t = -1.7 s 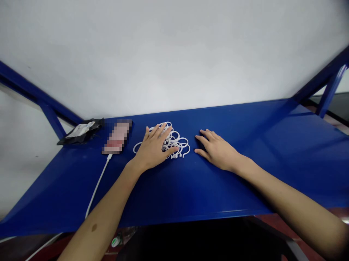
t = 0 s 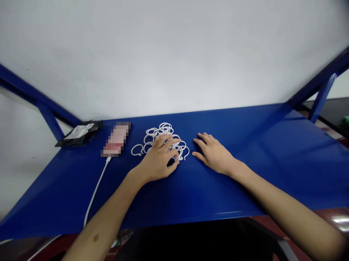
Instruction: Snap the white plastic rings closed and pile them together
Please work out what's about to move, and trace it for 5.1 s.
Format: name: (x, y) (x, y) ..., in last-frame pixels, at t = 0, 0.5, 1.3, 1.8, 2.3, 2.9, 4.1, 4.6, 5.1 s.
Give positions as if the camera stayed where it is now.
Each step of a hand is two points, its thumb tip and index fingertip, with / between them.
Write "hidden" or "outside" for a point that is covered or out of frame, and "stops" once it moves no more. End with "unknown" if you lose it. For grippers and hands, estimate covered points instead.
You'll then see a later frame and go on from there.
white plastic ring: (184, 152) (184, 152) (184, 152) (188, 146) (188, 148) (186, 147) (208, 132) stops
left hand: (178, 160)/(177, 159) (177, 160)/(182, 157) (178, 160)/(183, 157) (183, 144)/(188, 144) (185, 148)/(186, 148) (185, 149)/(190, 145) (187, 149)/(185, 150) stops
right hand: (193, 153)/(193, 140) (201, 163)/(198, 150) (205, 165)/(201, 157) (196, 149)/(192, 141) (193, 151)/(193, 150) (195, 151)/(191, 149) (194, 151)/(191, 147) (192, 155)/(186, 152) (191, 153)/(188, 150)

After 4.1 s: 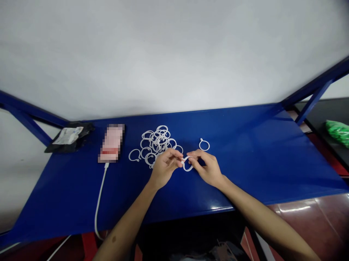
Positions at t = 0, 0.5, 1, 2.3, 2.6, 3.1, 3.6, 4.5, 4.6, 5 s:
white plastic ring: (188, 164) (186, 166) (186, 164) (198, 145) stops
white plastic ring: hidden hidden hidden (191, 159) (189, 166) (189, 160) (206, 145) stops
white plastic ring: (178, 151) (178, 151) (178, 151) (178, 151) (178, 151) (178, 151) (181, 151) (189, 166) stops
left hand: (184, 161)/(182, 158) (184, 158)/(180, 159) (183, 156)/(180, 155) (184, 158)/(182, 152) (185, 158)/(183, 154) (186, 157)/(181, 153) (177, 155)/(181, 152) (186, 160)/(183, 156) stops
right hand: (190, 159)/(187, 155) (188, 163)/(183, 161) (188, 160)/(185, 156) (192, 153)/(191, 153) (189, 160)/(187, 158) (192, 156)/(189, 156) (201, 145)/(197, 139) (189, 161)/(186, 157) (188, 164)/(184, 160) (191, 163)/(184, 161)

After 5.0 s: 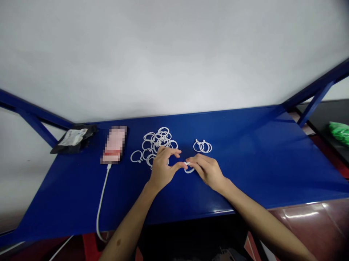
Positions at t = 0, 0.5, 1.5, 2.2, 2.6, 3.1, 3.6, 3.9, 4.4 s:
white plastic ring: (189, 167) (201, 154) hidden hidden (199, 158) stops
white plastic ring: (173, 146) (176, 147) (183, 159) (186, 168) (187, 172) (206, 147) hidden hidden hidden
white plastic ring: hidden hidden (178, 164) (177, 164) (177, 164) (177, 164) (176, 161) (180, 162) (185, 164)
left hand: (186, 160)/(181, 153) (175, 153)/(177, 152) (179, 154)/(180, 153) (184, 160)/(182, 156) (182, 161)/(183, 161) (183, 164)/(184, 157) (172, 152)/(177, 149) (172, 151)/(177, 150) (182, 158)/(183, 155)
right hand: (191, 164)/(185, 163) (204, 146)/(202, 137) (187, 169)/(185, 165) (188, 167)/(187, 162) (189, 169)/(187, 170) (205, 144)/(202, 140) (183, 169)/(178, 164) (181, 169)/(181, 170) (191, 158)/(186, 157)

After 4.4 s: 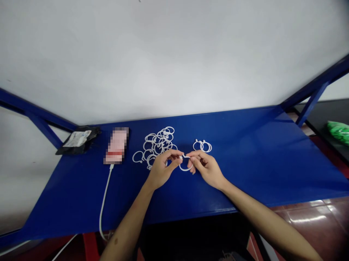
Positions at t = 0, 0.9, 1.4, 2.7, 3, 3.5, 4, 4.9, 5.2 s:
white plastic ring: (185, 163) (201, 153) hidden hidden hidden hidden hidden hidden hidden
white plastic ring: hidden hidden (159, 150) (186, 166) (187, 169) (189, 169) (206, 149) (214, 156) (214, 156)
left hand: (182, 158)/(183, 155) (168, 149)/(164, 144) (160, 149)/(161, 143) (184, 161)/(184, 158) (185, 163)/(184, 159) (186, 161)/(183, 157) (169, 152)/(169, 151) (184, 162)/(190, 166) (188, 163)/(186, 153)
right hand: (191, 158)/(186, 156) (203, 147)/(199, 144) (200, 149)/(199, 143) (190, 163)/(186, 159) (188, 164)/(187, 162) (190, 166)/(188, 166) (204, 145)/(203, 145) (192, 157)/(188, 154) (193, 158)/(190, 155)

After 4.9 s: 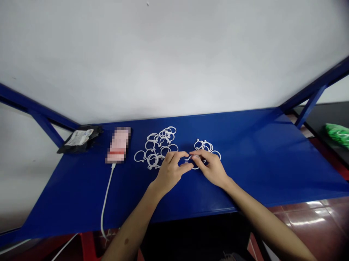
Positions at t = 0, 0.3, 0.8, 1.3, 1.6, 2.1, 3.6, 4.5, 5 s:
white plastic ring: (194, 162) (193, 162) (191, 171) (206, 148) (207, 148) hidden hidden hidden hidden
white plastic ring: hidden hidden hidden hidden hidden (164, 155) (190, 171) hidden hidden
white plastic ring: (173, 149) (173, 149) (173, 149) (173, 149) (173, 149) (173, 149) (173, 149) (194, 161) (193, 170)
left hand: (186, 162)/(191, 166) (190, 162)/(188, 153) (187, 161)/(184, 155) (175, 155)/(169, 146) (170, 155)/(172, 148) (170, 154)/(168, 155) (189, 163)/(183, 161) (186, 161)/(190, 158) (185, 160)/(185, 157)
right hand: (193, 157)/(190, 153) (194, 157)/(191, 155) (191, 167)/(190, 168) (207, 146)/(202, 140) (206, 145)/(205, 139) (199, 151)/(196, 147) (191, 168)/(189, 168) (195, 158)/(191, 149) (192, 165)/(189, 164)

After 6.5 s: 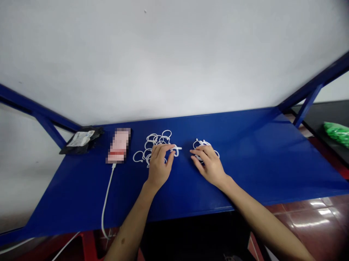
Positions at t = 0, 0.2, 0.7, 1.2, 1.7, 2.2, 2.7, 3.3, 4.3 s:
white plastic ring: (176, 149) (185, 162) (184, 160) (188, 158) (191, 157) (193, 160) (190, 168) (204, 148) hidden
white plastic ring: (175, 152) (182, 155) (181, 157) (180, 153) (177, 151) (175, 152) (175, 152) (175, 152) (192, 161)
left hand: (173, 151)/(175, 146) (177, 154)/(178, 150) (178, 155)/(179, 150) (172, 151)/(175, 149) (169, 150)/(173, 149) (186, 160)/(188, 157) (186, 159)/(186, 160) (179, 156)/(177, 157) (188, 161)/(183, 154)
right hand: (194, 157)/(190, 152) (192, 158)/(188, 151) (189, 166)/(186, 162) (192, 158)/(189, 155) (196, 154)/(192, 153) (197, 153)/(193, 154) (190, 164)/(189, 164) (206, 143)/(204, 142) (196, 156)/(190, 152)

